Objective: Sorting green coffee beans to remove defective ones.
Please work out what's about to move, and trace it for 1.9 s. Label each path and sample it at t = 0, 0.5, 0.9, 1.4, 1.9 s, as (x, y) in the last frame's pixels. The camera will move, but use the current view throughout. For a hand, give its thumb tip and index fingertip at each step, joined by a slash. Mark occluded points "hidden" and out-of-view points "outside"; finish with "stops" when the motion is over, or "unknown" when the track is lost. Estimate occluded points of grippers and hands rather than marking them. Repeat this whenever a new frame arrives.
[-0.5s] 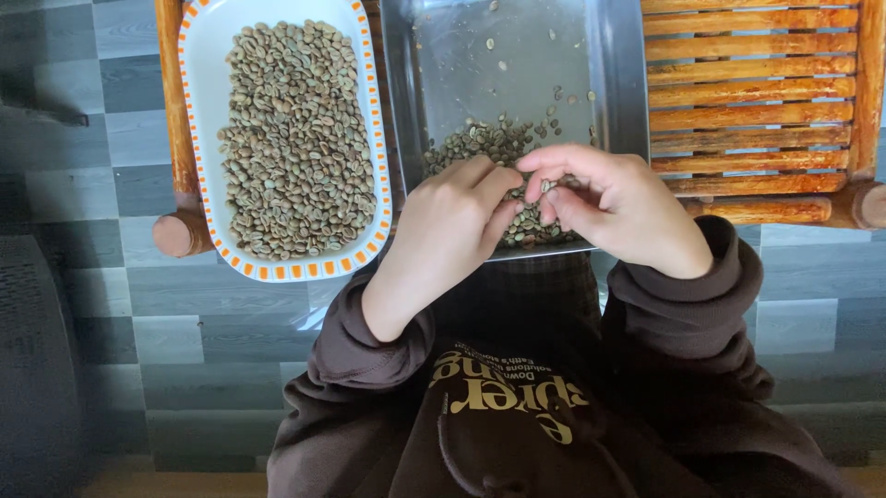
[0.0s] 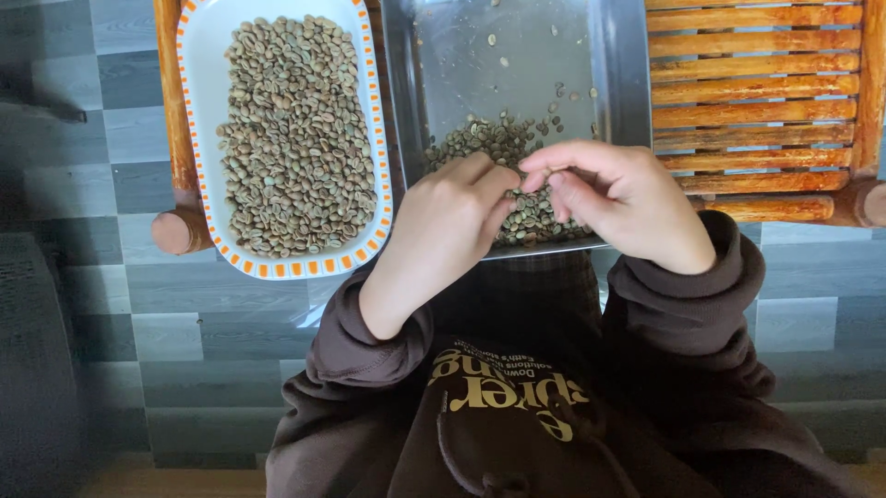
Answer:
left hand: (504, 205)/(508, 187) (501, 208)/(513, 198) (477, 173)/(513, 152) (506, 206)/(511, 195) (509, 195)/(500, 195)
right hand: (557, 188)/(526, 165) (556, 183)/(542, 185) (535, 209)/(528, 202) (551, 185)/(542, 190) (544, 208)/(534, 204)

